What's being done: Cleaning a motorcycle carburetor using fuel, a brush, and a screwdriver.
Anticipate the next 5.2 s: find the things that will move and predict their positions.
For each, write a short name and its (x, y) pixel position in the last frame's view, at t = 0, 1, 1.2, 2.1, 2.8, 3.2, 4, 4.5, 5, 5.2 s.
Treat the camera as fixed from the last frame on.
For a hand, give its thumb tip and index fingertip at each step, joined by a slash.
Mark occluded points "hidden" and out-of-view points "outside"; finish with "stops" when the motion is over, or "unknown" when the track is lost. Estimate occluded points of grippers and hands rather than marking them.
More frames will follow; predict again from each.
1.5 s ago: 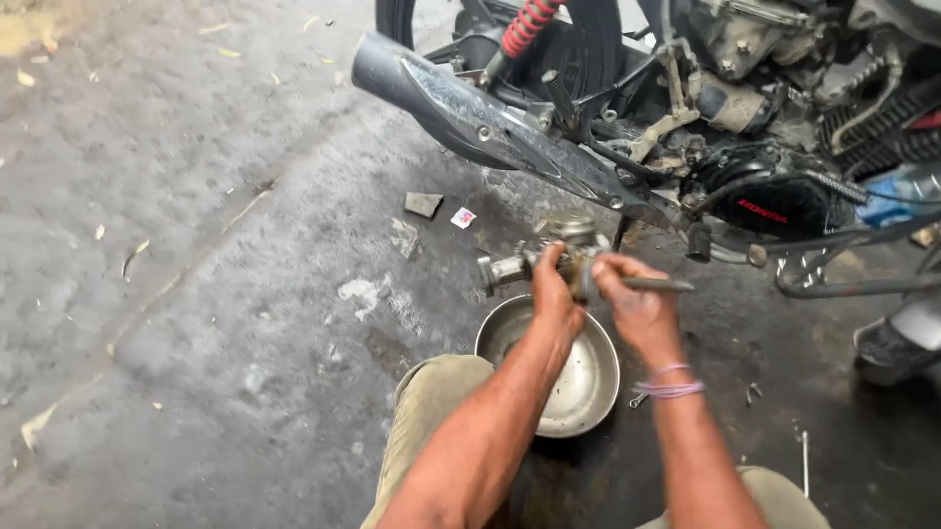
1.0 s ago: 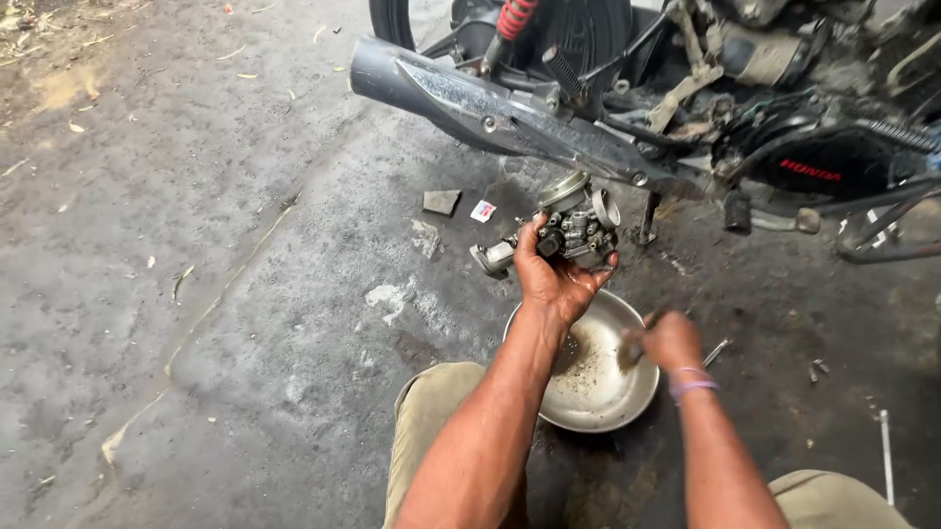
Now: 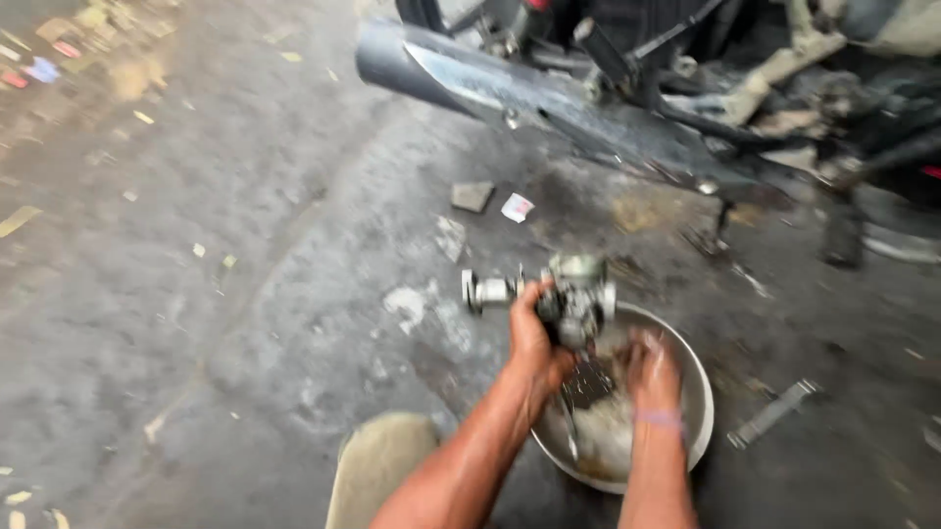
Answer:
metal carburetor: (562, 298) (639, 338) (642, 337) (767, 412) (751, 442) (718, 436) (600, 264) (586, 266) (538, 290) (535, 288)
left hand: (548, 276)/(574, 282) (617, 302)/(672, 334) (617, 304)/(672, 335) (749, 326)/(767, 310) (723, 437)/(780, 394) (730, 424)/(756, 431) (638, 273)/(638, 272) (627, 270)/(627, 272) (553, 268)/(561, 279) (539, 267)/(554, 277)
right hand: (638, 335)/(637, 331) (704, 358)/(713, 384) (718, 357)/(727, 364) (867, 387)/(816, 356) (874, 382)/(815, 344) (762, 406)/(712, 318) (602, 467)/(603, 447) (613, 449)/(606, 440) (601, 413)/(604, 419) (607, 388)/(614, 391)

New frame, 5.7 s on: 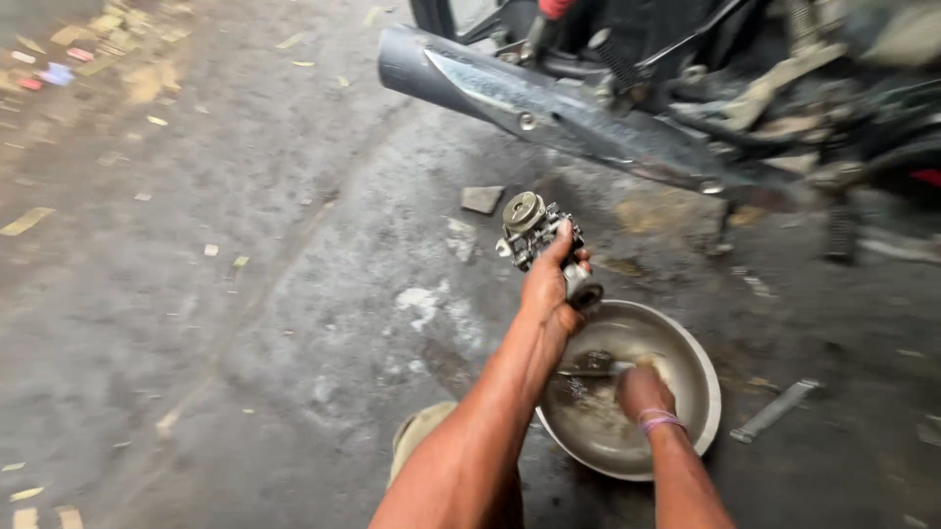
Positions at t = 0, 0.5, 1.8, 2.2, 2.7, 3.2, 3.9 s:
metal carburetor: (543, 241) (583, 257) (618, 251) (616, 234) (622, 242) (618, 249) (625, 233)
left hand: (565, 225)/(570, 240) (635, 254)/(623, 261) (682, 272)/(660, 270) (678, 269)/(658, 263) (679, 278)/(663, 275) (678, 277)/(661, 271) (675, 252)/(661, 253)
right hand: (614, 360)/(610, 363) (643, 363)/(634, 358) (666, 380)/(666, 368) (694, 373)/(684, 372) (671, 386)/(677, 374) (670, 398)/(673, 378) (659, 358)/(654, 322)

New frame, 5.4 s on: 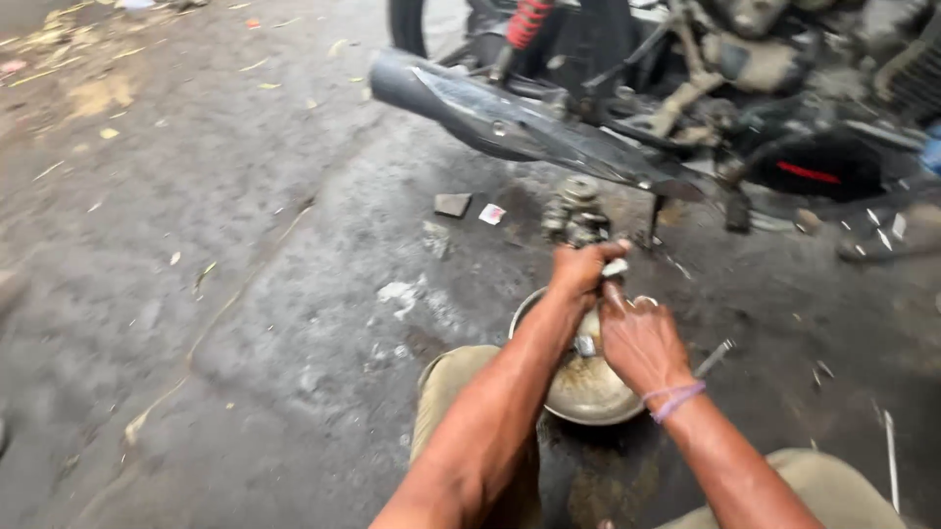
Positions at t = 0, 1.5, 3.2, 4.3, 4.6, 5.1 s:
metal carburetor: (582, 223) (607, 258) (603, 294) (632, 295) (638, 305) (631, 311)
clear plastic fuel bottle with orange cap: outside outside hidden (816, 240) (802, 250) (795, 260)
left hand: (617, 242)/(604, 241) (622, 234)/(624, 236) (613, 280)/(621, 287) (637, 340)/(637, 328) (659, 336)/(642, 336) (648, 340)/(642, 340)
right hand: (627, 337)/(628, 319) (705, 332)/(698, 310) unknown

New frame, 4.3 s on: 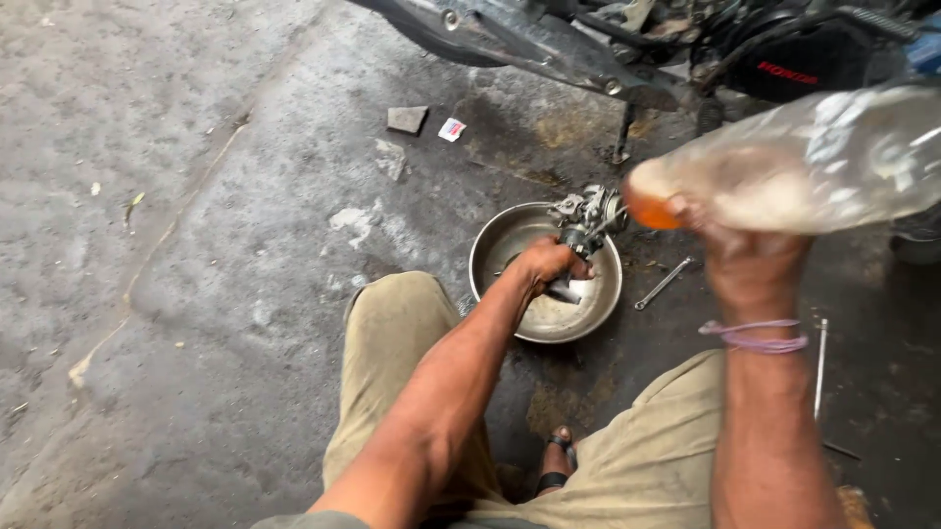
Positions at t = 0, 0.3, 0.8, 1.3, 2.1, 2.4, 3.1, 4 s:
metal carburetor: (585, 220) (590, 232) (583, 239) (592, 247) (601, 230) (601, 229) (609, 230) (626, 237)
clear plastic fuel bottle with orange cap: (801, 165) (780, 177) (776, 190) (744, 191) (836, 167) (757, 177) (822, 150) (856, 192)
left hand: (590, 268)/(590, 254) (611, 264)/(594, 264) (600, 269)/(594, 269) (554, 257)/(560, 239) (556, 254)/(568, 233) (564, 266)/(560, 232) (597, 276)/(577, 227) (618, 272)/(593, 234)
right hand: (688, 194)/(762, 159) (701, 193)/(747, 157) (687, 198)/(733, 174) (669, 203)/(709, 165) (699, 202)/(751, 160) (671, 207)/(716, 163) (710, 182)/(764, 137) (721, 185)/(773, 147)

